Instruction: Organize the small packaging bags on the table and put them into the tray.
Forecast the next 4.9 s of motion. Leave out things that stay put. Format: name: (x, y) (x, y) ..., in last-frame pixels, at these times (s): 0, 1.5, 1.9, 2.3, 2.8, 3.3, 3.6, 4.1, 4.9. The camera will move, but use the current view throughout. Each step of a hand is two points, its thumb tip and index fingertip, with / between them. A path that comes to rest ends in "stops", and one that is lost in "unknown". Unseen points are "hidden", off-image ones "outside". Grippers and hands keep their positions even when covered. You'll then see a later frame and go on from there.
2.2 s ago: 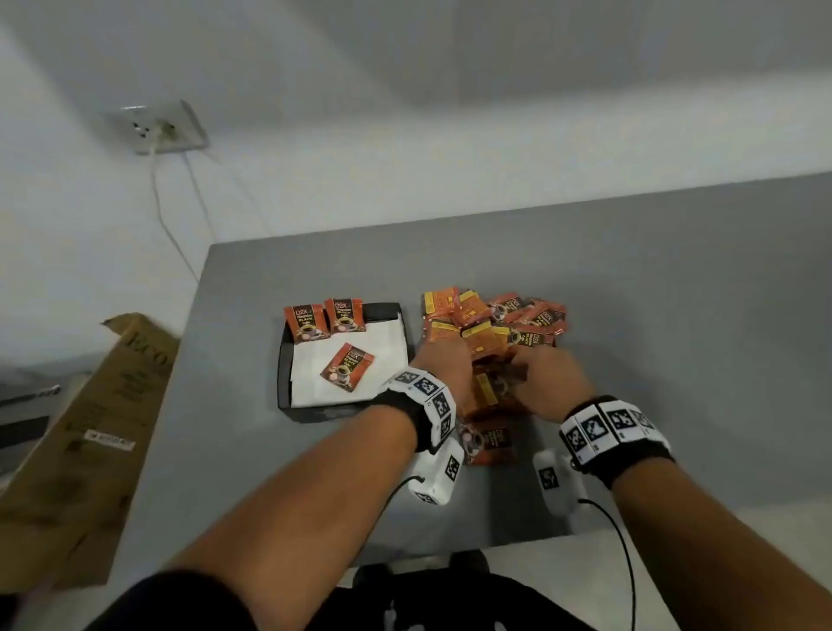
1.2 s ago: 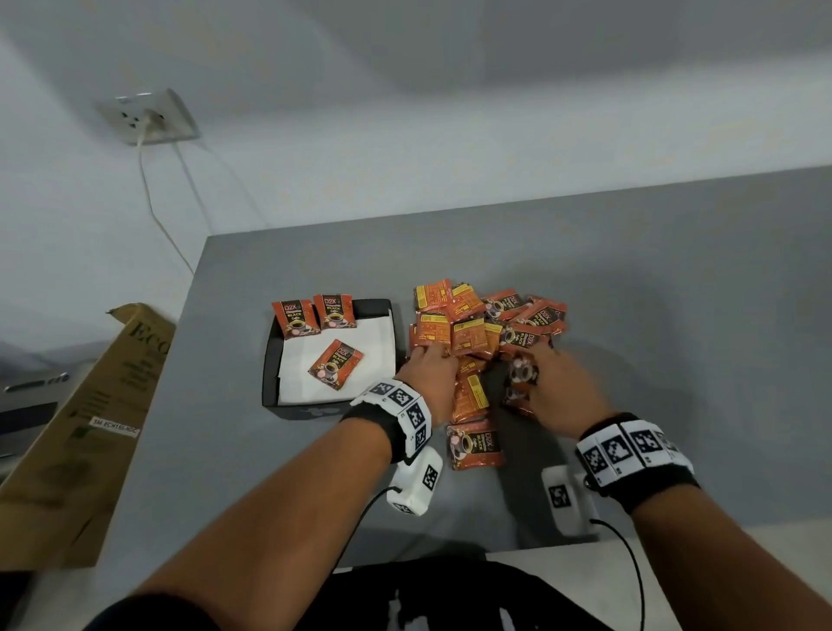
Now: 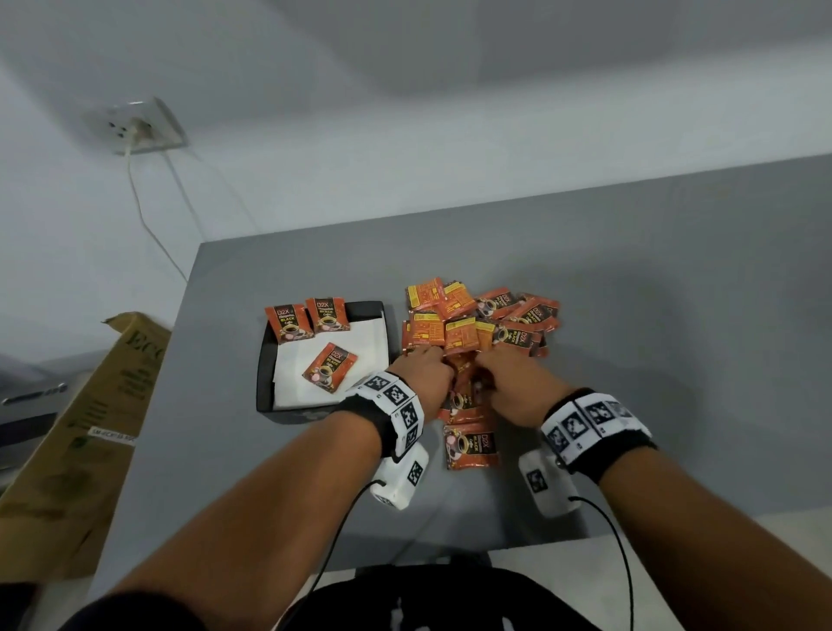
bunch of orange sachets: hidden hidden hidden (387, 331) (313, 364) (319, 391) (318, 390) (323, 388) (332, 385)
left hand: (438, 397)/(447, 382) (464, 407)/(477, 363) (462, 405)/(473, 373) (399, 337)/(398, 320) (308, 383)/(317, 370) (326, 406)/(324, 380) (330, 409)/(324, 382) (331, 383)/(335, 362) (447, 382)/(434, 378)
right hand: (480, 388)/(470, 375) (525, 369)/(533, 357) (520, 410)/(525, 362) (520, 415)/(535, 368) (338, 369)/(339, 355) (347, 399)/(344, 381) (355, 406)/(349, 383) (359, 377)/(358, 336) (476, 352)/(472, 331)

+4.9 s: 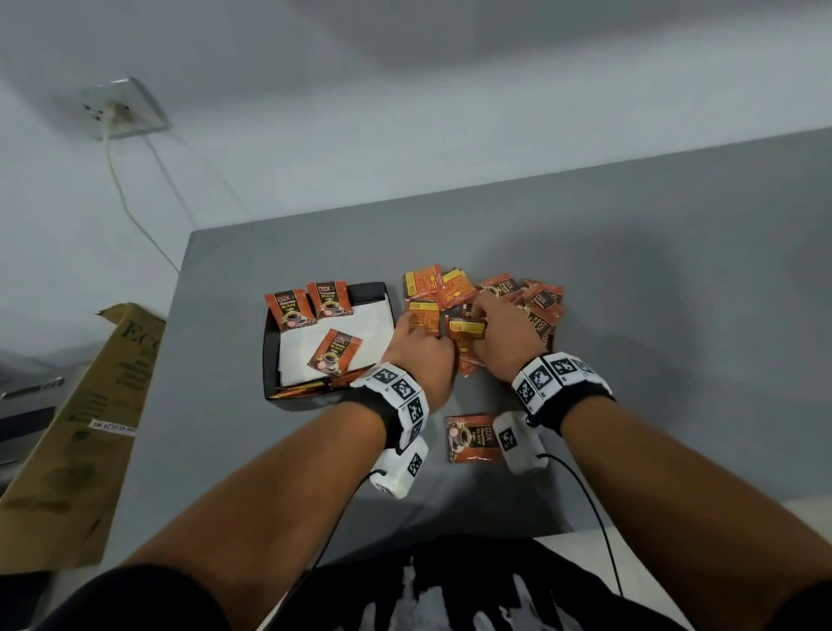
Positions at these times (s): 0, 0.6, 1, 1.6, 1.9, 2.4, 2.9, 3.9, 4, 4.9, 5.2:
bunch of orange and yellow sachets: hidden (478, 342) (505, 349) (486, 341) (491, 343) (499, 325) (494, 325) (330, 305) (324, 342) (337, 348) (329, 346)
bunch of dark coffee sachets: (467, 327) (516, 300) (514, 310) (530, 304) (527, 311) (547, 304) (531, 295) (367, 299) (347, 333) (343, 357) (342, 364)
left hand: (449, 373)/(435, 369) (474, 317)/(484, 319) (496, 360)/(494, 329) (488, 363)/(468, 333) (481, 368)/(473, 330) (497, 331)/(477, 314) (489, 339)/(484, 319) (321, 321)/(321, 309) (311, 345)/(312, 333) (325, 336)/(325, 342) (312, 337)/(310, 343)
right hand: (478, 342)/(474, 321) (524, 314)/(524, 312) (521, 330)/(532, 300) (516, 332)/(521, 320) (504, 349)/(534, 324) (540, 327)/(548, 321) (512, 314)/(543, 289) (367, 309)/(358, 294) (348, 331)/(337, 325) (328, 379)/(333, 365) (343, 360)/(339, 353)

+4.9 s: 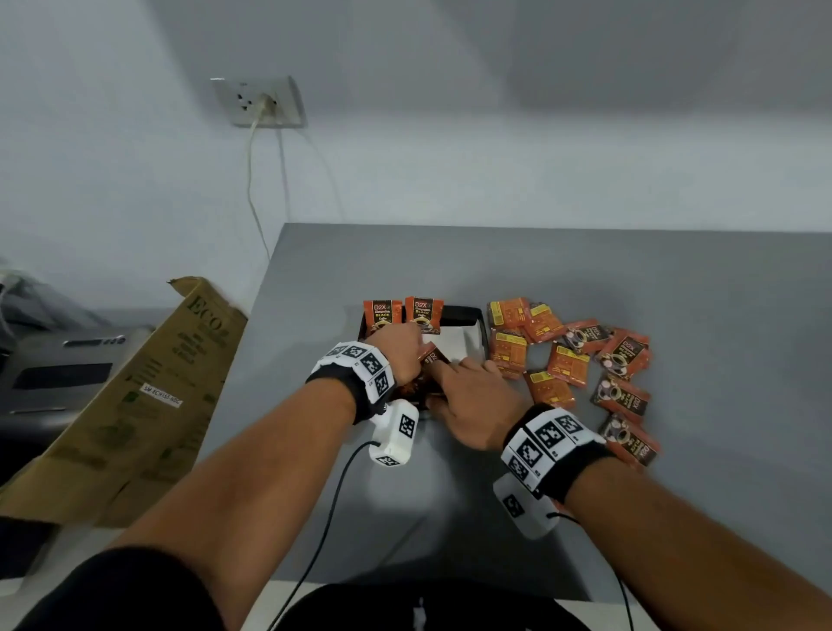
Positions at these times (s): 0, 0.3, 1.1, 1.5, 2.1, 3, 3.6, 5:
bunch of orange and yellow sachets: (424, 364) (422, 361) (416, 385) (420, 385) (424, 388) (392, 383) stops
bunch of dark coffee sachets: (438, 375) (434, 382) (432, 389) (436, 389) (448, 393) stops
bunch of dark coffee sachets: hidden hidden hidden hidden hidden (614, 384) (619, 437) (552, 455)
bunch of orange sachets: hidden hidden hidden hidden hidden hidden (578, 457) (570, 379)
left hand: (419, 351)/(415, 356) (412, 350)/(411, 355) (421, 423)/(413, 376) (426, 415)/(411, 368) (427, 409)/(424, 357) (564, 409)/(559, 381) (573, 475)/(590, 449) (560, 374)/(563, 369)
right hand: (429, 395)/(430, 382) (446, 380)/(438, 371) (428, 413)/(432, 356) (428, 411)/(440, 354) (431, 402)/(445, 350) (612, 400)/(627, 376) (610, 461)/(619, 420) (543, 477)/(541, 430)

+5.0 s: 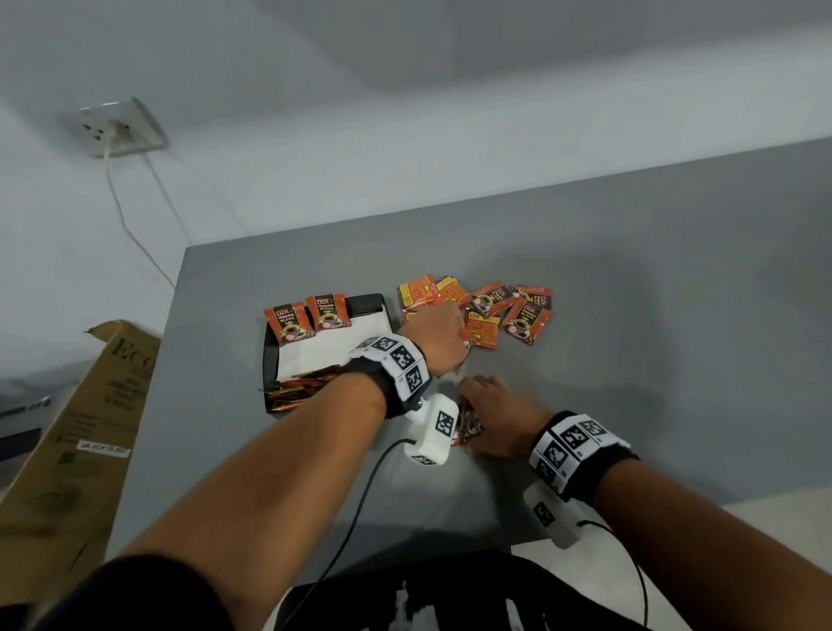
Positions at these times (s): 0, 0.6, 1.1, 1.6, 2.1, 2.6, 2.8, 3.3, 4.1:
bunch of dark coffee sachets: (468, 419) (531, 315) (524, 310) (536, 296) (537, 301) (479, 260) (371, 278) (327, 365) (333, 372)
bunch of orange sachets: (465, 343) (490, 364) (488, 377) (456, 323) (456, 336) (407, 284) (328, 300) (316, 366) (325, 373)
left hand: (454, 341)/(458, 335) (482, 361)/(492, 338) (466, 372)/(483, 347) (450, 326)/(431, 318) (444, 340)/(426, 323) (411, 279)/(393, 259) (318, 301)/(315, 285) (317, 380)/(314, 350) (336, 417)/(325, 360)
right hand: (462, 441)/(456, 397) (527, 327)/(537, 309) (502, 334)/(528, 300) (522, 306)/(533, 299) (526, 318)/(541, 315) (475, 267)/(479, 254) (381, 290)/(375, 276) (327, 366)/(331, 338) (327, 411)/(333, 353)

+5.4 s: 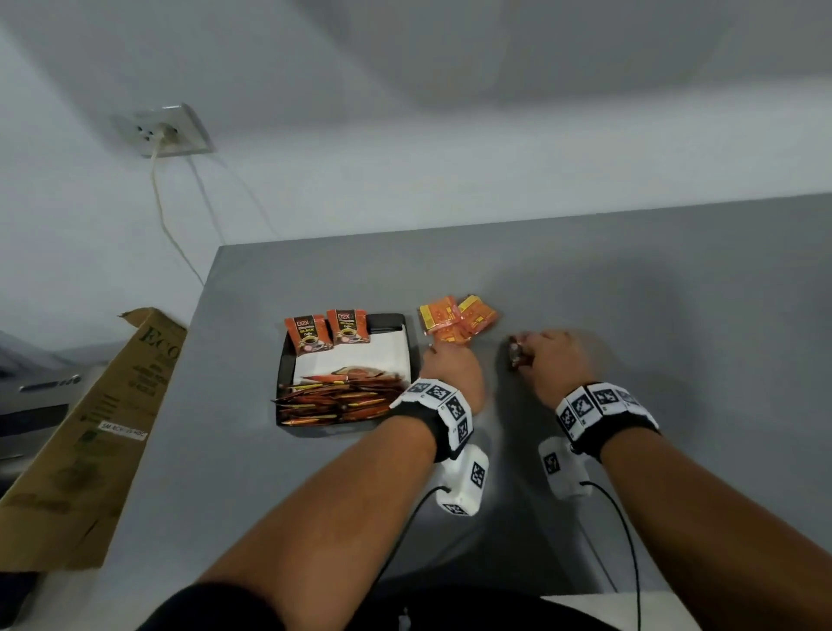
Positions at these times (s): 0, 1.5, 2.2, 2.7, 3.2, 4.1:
orange sachet with yellow label: (438, 312) (482, 310) (486, 327) (487, 326) (490, 351) (347, 354)
orange sachet with yellow label: (474, 314) (502, 316) hidden hidden hidden hidden
orange and black coffee sachet: (516, 353) (506, 288) (498, 293) (505, 297) (492, 322) hidden
left hand: (466, 373)/(456, 361) (477, 336)/(447, 314) (479, 351)/(465, 347) (468, 346)/(460, 319) (488, 362)/(455, 338) (321, 368)/(328, 348)
right hand: (521, 367)/(523, 350) (504, 305)/(511, 306) (496, 312)/(509, 295) (496, 309)/(497, 312) (497, 353)/(496, 352) (363, 356)/(353, 350)

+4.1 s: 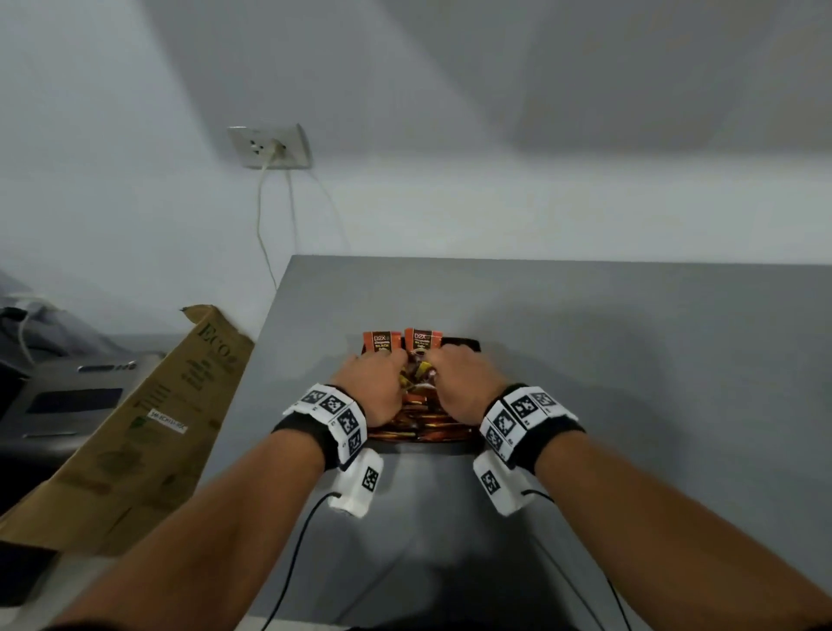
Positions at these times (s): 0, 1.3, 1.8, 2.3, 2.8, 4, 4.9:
left hand: (398, 384)/(404, 365) (410, 453)/(415, 380) (410, 451)/(420, 388) (412, 453)/(417, 386) (419, 450)/(415, 382) (422, 441)/(415, 372) (421, 431)/(414, 384)
right hand: (442, 377)/(430, 370) (418, 443)/(417, 386) (424, 452)/(414, 384) (418, 449)/(422, 392) (416, 449)/(423, 382) (426, 395)/(433, 357) (438, 404)/(441, 378)

